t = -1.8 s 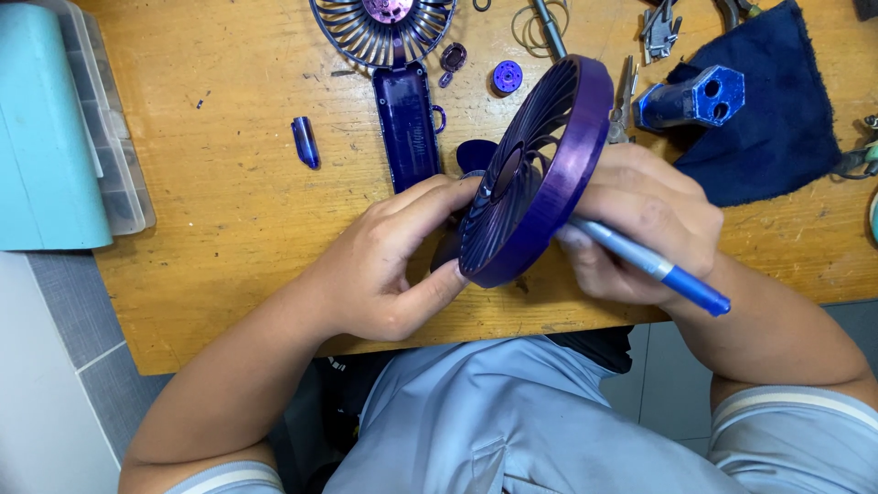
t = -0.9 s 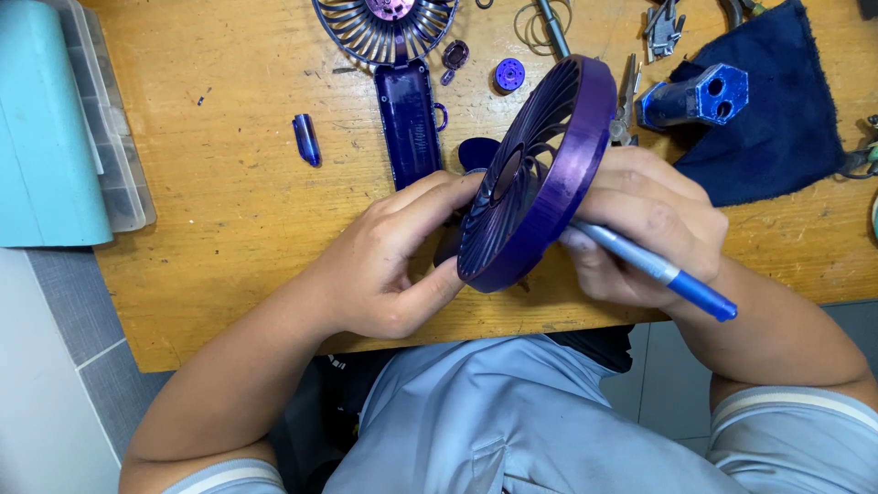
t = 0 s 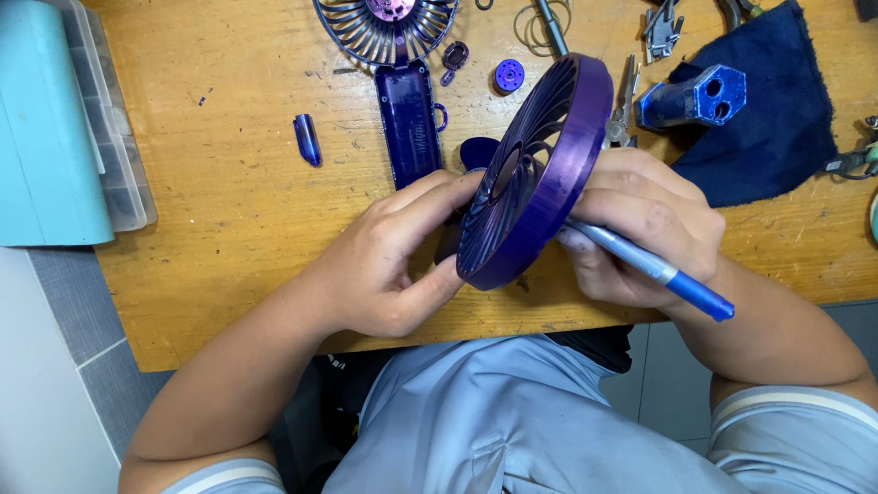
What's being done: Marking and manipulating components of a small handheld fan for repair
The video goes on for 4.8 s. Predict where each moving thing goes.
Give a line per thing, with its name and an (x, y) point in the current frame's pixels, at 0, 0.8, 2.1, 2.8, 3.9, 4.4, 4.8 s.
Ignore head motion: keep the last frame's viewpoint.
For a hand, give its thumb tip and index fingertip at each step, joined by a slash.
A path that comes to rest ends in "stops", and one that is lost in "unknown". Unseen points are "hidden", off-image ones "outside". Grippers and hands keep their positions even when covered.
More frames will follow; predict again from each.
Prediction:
purple fan grille housing with handle: (532, 173) (523, 190) (503, 210) (509, 207) stops
blue and silver marker pen: (650, 266) (639, 283) (618, 287) (623, 269) (612, 286) (614, 283) (617, 280)
left hand: (469, 260)/(486, 181) (471, 250)/(491, 175) (467, 237)/(488, 171) (464, 237)/(487, 166) (465, 239)/(489, 166) (463, 236)/(488, 166) (460, 232)/(490, 161)
right hand: (565, 242)/(563, 211) (559, 255)/(554, 227) (545, 259)/(541, 229) (547, 246)/(545, 216) (543, 258)/(536, 227) stops

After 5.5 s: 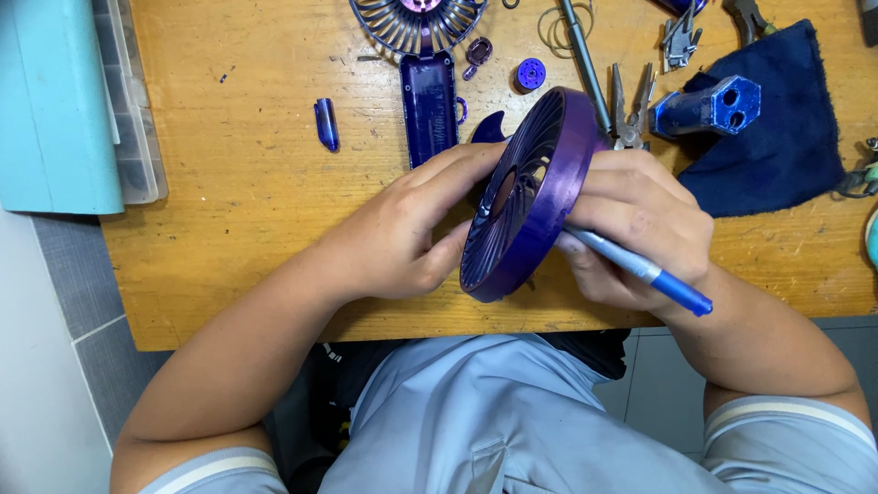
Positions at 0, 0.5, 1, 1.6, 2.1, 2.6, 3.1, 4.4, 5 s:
purple fan grille housing with handle: (528, 195) (530, 193) (521, 204) (512, 227) (508, 231) (504, 236) (501, 242) stops
blue and silver marker pen: (637, 266) (640, 264) (638, 271) (642, 273) (631, 283) (625, 292) (616, 304) stops
left hand: (479, 219)/(511, 151) (474, 220)/(508, 152) (473, 217)/(504, 149) (481, 213)/(506, 149) (475, 208)/(507, 148) (478, 200)/(508, 151) stops
right hand: (561, 242)/(555, 215) (558, 242)/(555, 218) (558, 250)/(552, 227) (556, 253)/(552, 226) (550, 265)/(543, 241) (545, 268)/(538, 244) (539, 285)/(527, 262) (536, 301)/(524, 280) (534, 286)/(525, 265)

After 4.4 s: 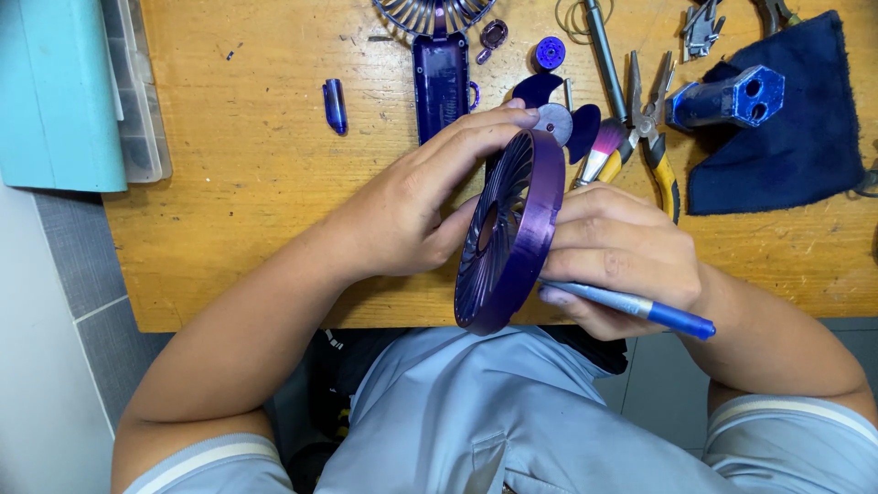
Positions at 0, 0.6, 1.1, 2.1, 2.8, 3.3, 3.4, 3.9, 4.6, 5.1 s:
purple fan grille housing with handle: (509, 229) (508, 230) (507, 221) (507, 219) (508, 218) (508, 219) (510, 221) (505, 220) (509, 235) (487, 228)
blue and silver marker pen: (628, 305) (624, 300) (627, 279) (619, 286) (622, 282) (621, 282) (619, 288) (622, 280) (623, 306) (693, 208)
left hand: (480, 186)/(521, 133) (483, 187)/(520, 134) (492, 186)/(518, 134) (491, 187)/(520, 132) (492, 188)/(519, 133) (490, 186)/(521, 132) (490, 186)/(522, 133) (493, 188)/(517, 134) (478, 179)/(522, 135) (484, 161)/(501, 122)
right hand: (547, 291)/(535, 269) (546, 275)/(537, 254) (549, 253)/(543, 228) (543, 258)/(536, 235) (541, 264)/(534, 241) (539, 269)/(532, 246) (539, 267)/(532, 244) (539, 266)/(532, 245) (541, 291)/(530, 269) (650, 215)/(644, 192)

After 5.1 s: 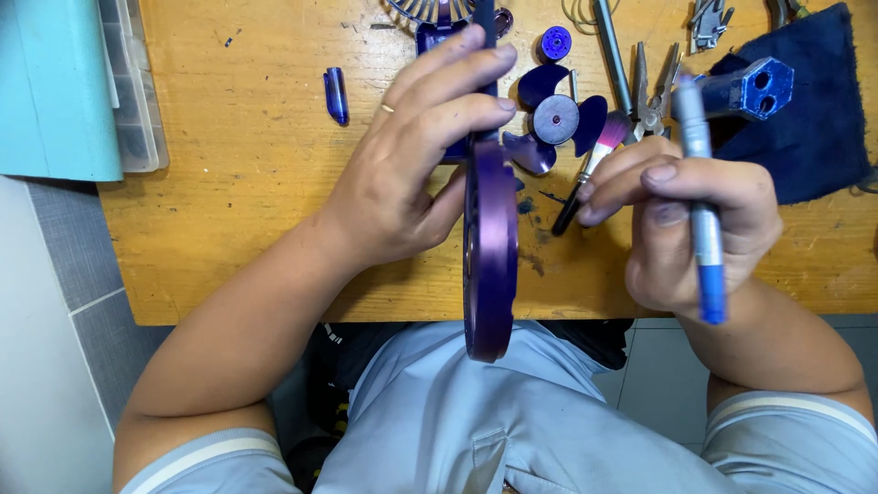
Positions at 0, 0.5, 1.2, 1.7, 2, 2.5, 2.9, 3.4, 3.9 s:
purple fan grille housing with handle: (490, 220) (507, 189) (516, 150) (487, 148) (489, 152) (492, 156) stops
blue and silver marker pen: (701, 199) (598, 183) (638, 147) (698, 165) (616, 197) (603, 203) (599, 208) (599, 209) (608, 208)
left hand: (487, 151)/(505, 110) (465, 127)/(499, 107) (519, 267)/(488, 72) (462, 187)/(511, 124) (466, 184)/(513, 121) (480, 205)/(510, 120) (489, 216)/(507, 115) stops
right hand: (656, 206)/(651, 183) (600, 344)/(579, 191) (524, 281)/(600, 140) (676, 181)/(661, 100) (568, 195)/(572, 162) (558, 203)/(556, 174) stops

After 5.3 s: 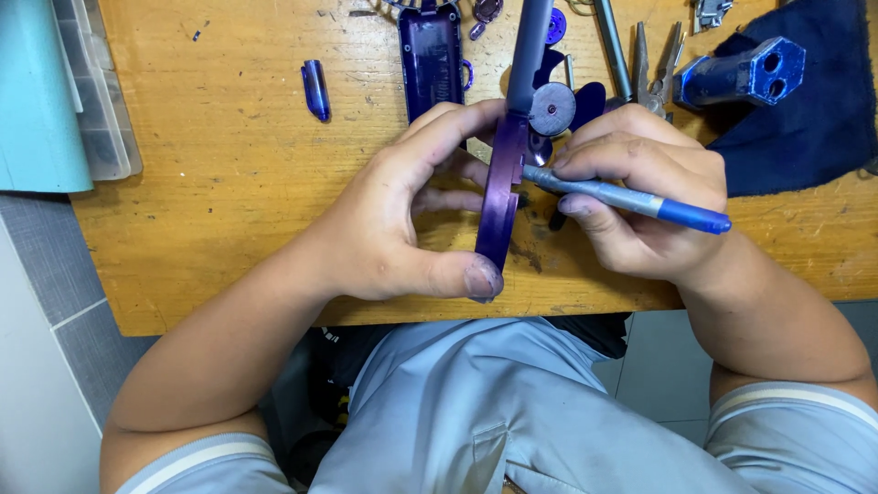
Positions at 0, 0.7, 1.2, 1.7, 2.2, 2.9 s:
purple fan grille housing with handle: (506, 167) (491, 163) (492, 164) (493, 166) (491, 164) (488, 141)
blue and silver marker pen: (621, 199) (611, 214) (603, 225) (604, 226) (606, 223) (604, 214)
left hand: (490, 280)/(507, 106) (476, 255)/(503, 102) (479, 257)/(500, 101) (479, 264)/(500, 101) (476, 263)/(500, 98) (476, 248)/(492, 88)
right hand: (567, 198)/(563, 173) (560, 215)/(555, 181) (562, 225)/(550, 188) (559, 225)/(548, 191) (560, 224)/(550, 193) (562, 221)/(554, 186)

